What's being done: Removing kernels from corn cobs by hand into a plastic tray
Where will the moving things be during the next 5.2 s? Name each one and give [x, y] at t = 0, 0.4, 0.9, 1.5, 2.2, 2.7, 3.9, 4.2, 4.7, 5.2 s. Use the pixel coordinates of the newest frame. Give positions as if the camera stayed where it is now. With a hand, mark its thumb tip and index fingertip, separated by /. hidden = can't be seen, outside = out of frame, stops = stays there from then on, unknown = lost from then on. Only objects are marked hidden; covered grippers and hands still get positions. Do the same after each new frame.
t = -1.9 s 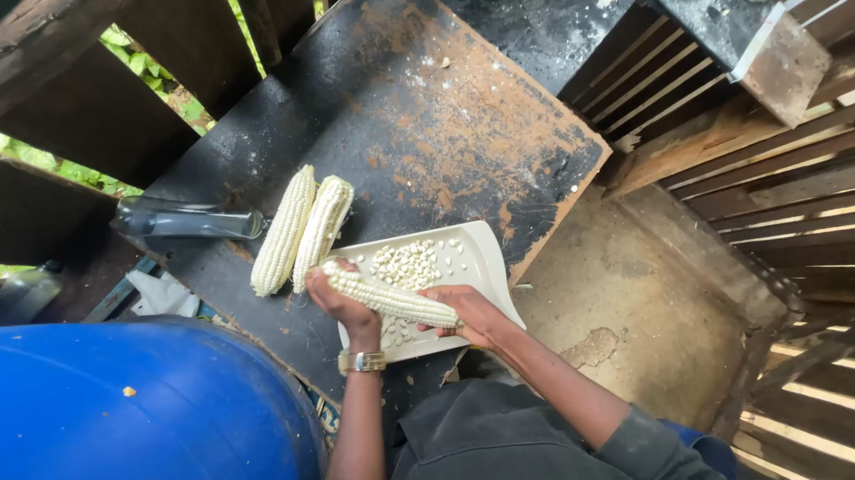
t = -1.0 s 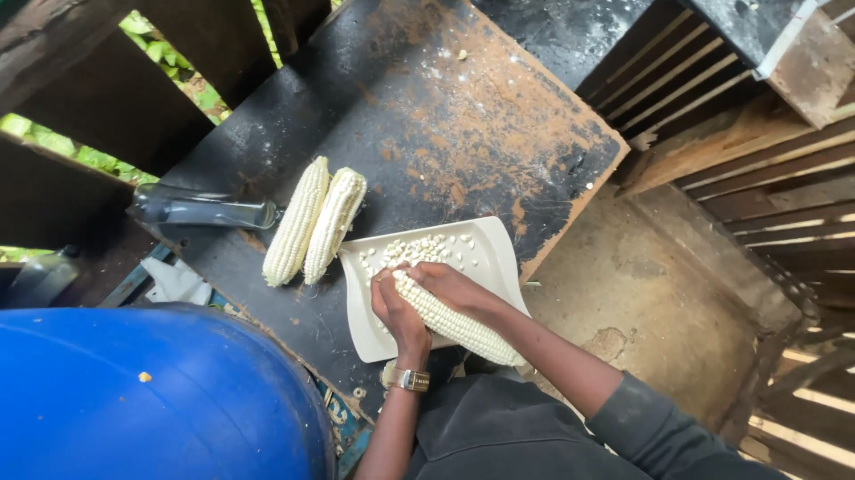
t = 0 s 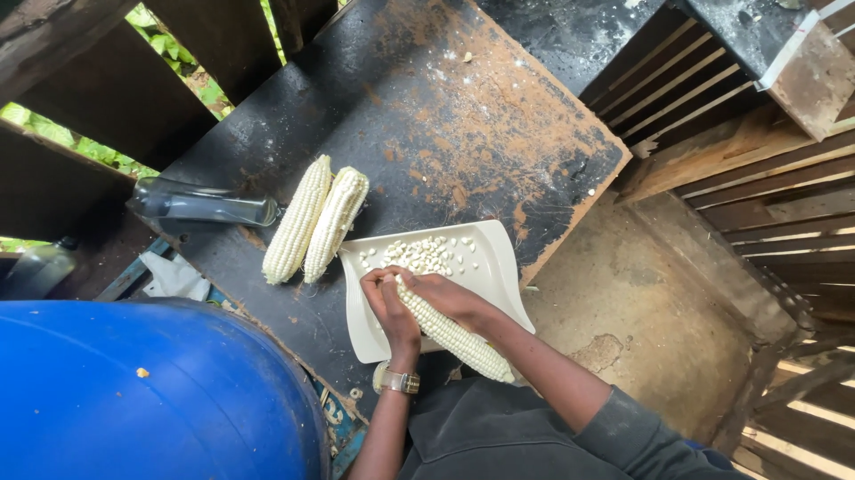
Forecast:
white corn cob: [453, 335] [423, 327] [395, 339] [398, 324] [401, 325] [400, 325] [398, 330] stops
left hand: [388, 277]/[389, 276] [444, 313]/[397, 281] [405, 326]/[399, 296] [411, 315]/[385, 270] [412, 319]/[389, 274] [411, 321]/[389, 276] [409, 321]/[384, 278] stops
right hand: [404, 262]/[394, 294] [417, 254]/[409, 247] [424, 267]/[416, 270] [415, 270]/[405, 242] [418, 277]/[407, 249] [413, 266]/[404, 249] [416, 271]/[407, 257] [415, 273]/[395, 249] [420, 280]/[394, 250] [424, 276]/[401, 253]

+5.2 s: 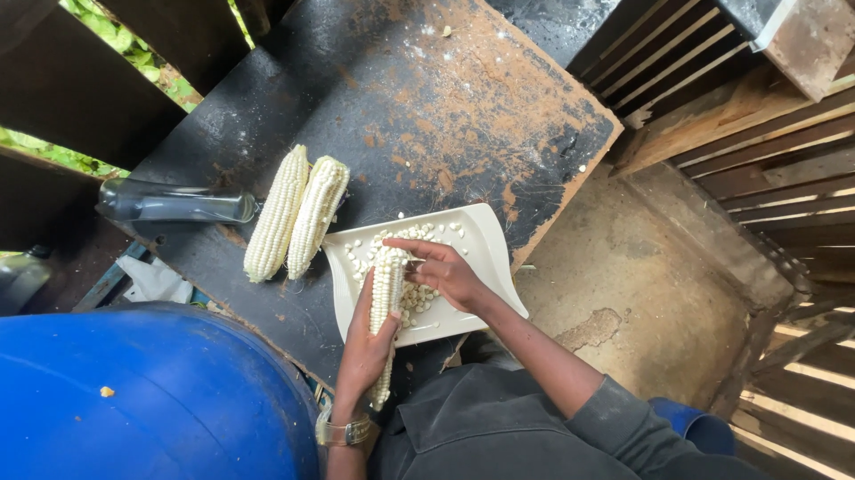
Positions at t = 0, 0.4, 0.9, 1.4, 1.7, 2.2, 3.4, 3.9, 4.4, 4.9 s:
white corn cob: [383, 324] [348, 318] [283, 304] [324, 310] [379, 314] [388, 317] [391, 328] [395, 336] [391, 335] [385, 332]
left hand: [396, 308]/[371, 268] [360, 305]/[317, 269] [298, 292]/[227, 276] [335, 289]/[288, 263] [386, 292]/[356, 262] [398, 301]/[369, 268] [401, 326]/[378, 281] [409, 314]/[386, 274] [403, 309]/[378, 274] [395, 308]/[372, 273]
right hand: [413, 266]/[388, 244] [403, 312]/[384, 307] [372, 409]/[371, 410] [400, 308]/[397, 307] [401, 262]/[400, 230] [415, 252]/[397, 240] [397, 252]/[380, 269] [407, 260]/[378, 244] [410, 274]/[385, 242] [398, 260]/[379, 255]

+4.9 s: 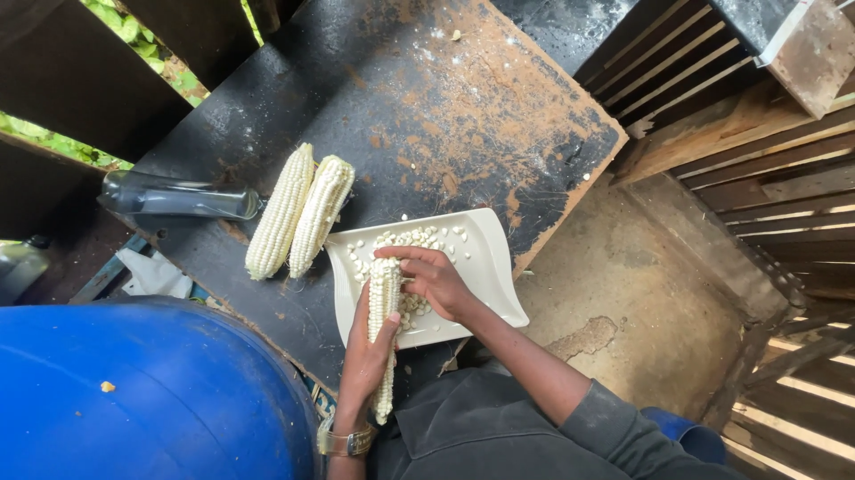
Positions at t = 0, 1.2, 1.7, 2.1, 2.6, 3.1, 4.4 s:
white corn cob: [383, 333] [387, 329] [386, 331] [390, 328] [402, 331] [391, 327] [395, 327]
left hand: [395, 310]/[372, 273] [400, 313]/[370, 275] [400, 317]/[370, 280] [402, 310]/[373, 275] [416, 318]/[391, 277] [404, 322]/[377, 279] [407, 322]/[381, 282]
right hand: [398, 262]/[379, 255] [402, 266]/[382, 246] [403, 267]/[380, 253] [404, 255]/[383, 251] [413, 243]/[396, 264] [402, 269]/[385, 250] [408, 257]/[391, 257]

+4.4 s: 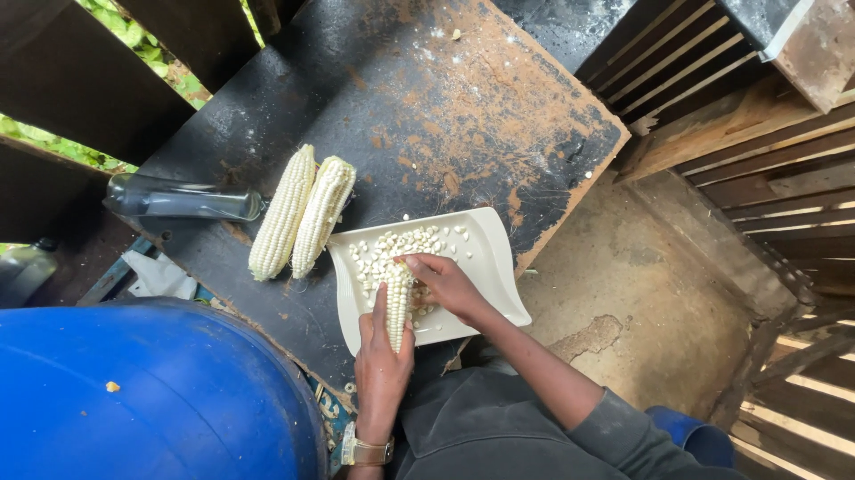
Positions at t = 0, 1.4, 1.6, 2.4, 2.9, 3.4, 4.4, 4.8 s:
white corn cob: [397, 329] hidden hidden [361, 300] [356, 307] stops
left hand: [409, 324]/[383, 284] [306, 343]/[268, 345] [281, 295]/[261, 300] [307, 271]/[294, 272] [293, 276]/[297, 278] [292, 273]/[299, 285] [293, 272]/[304, 281] [295, 270]/[308, 280]

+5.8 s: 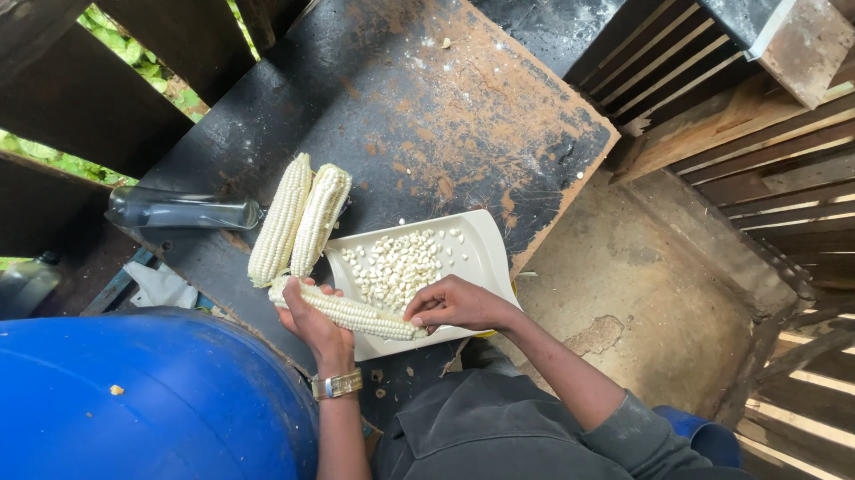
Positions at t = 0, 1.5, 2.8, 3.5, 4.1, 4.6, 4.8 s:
white corn cob: [345, 312] [389, 312] [405, 315] [409, 316] stops
left hand: [291, 274]/[290, 286] [344, 275]/[324, 280] [374, 263]/[356, 277] [373, 275]/[364, 278] [366, 272]/[374, 277] [353, 272]/[372, 277] [330, 274]/[361, 271]
right hand: [411, 322]/[402, 318] [397, 290]/[386, 286] [382, 281]/[377, 297] [397, 282]/[391, 294] [392, 265]/[387, 289] [386, 267]/[380, 289] [384, 268]/[373, 275]

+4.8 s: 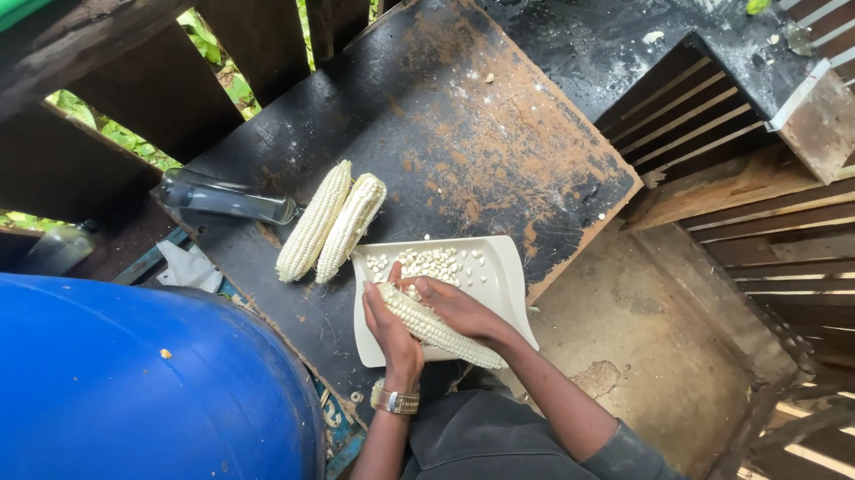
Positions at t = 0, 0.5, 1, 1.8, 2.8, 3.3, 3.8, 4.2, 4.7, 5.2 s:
white corn cob: [436, 331] [439, 338] [447, 351] [436, 339] [429, 332] [421, 329] [424, 328] [423, 328] [421, 327] [410, 325]
left hand: [366, 277]/[393, 278] [380, 278]/[402, 287] [385, 282]/[404, 298] [380, 283]/[384, 297] [370, 287]/[372, 301] [364, 290]/[366, 306] [358, 289]/[364, 304] [356, 284]/[361, 298] [355, 283]/[359, 297] [346, 285]/[354, 300]
right hand: [415, 278]/[400, 284] [396, 300]/[410, 312] [400, 292]/[415, 330] [428, 277]/[415, 310] [416, 300]/[409, 314] [419, 297]/[421, 322] [429, 312]/[425, 324] [435, 305]/[432, 322] [430, 300]/[423, 317] [434, 311]/[421, 310]

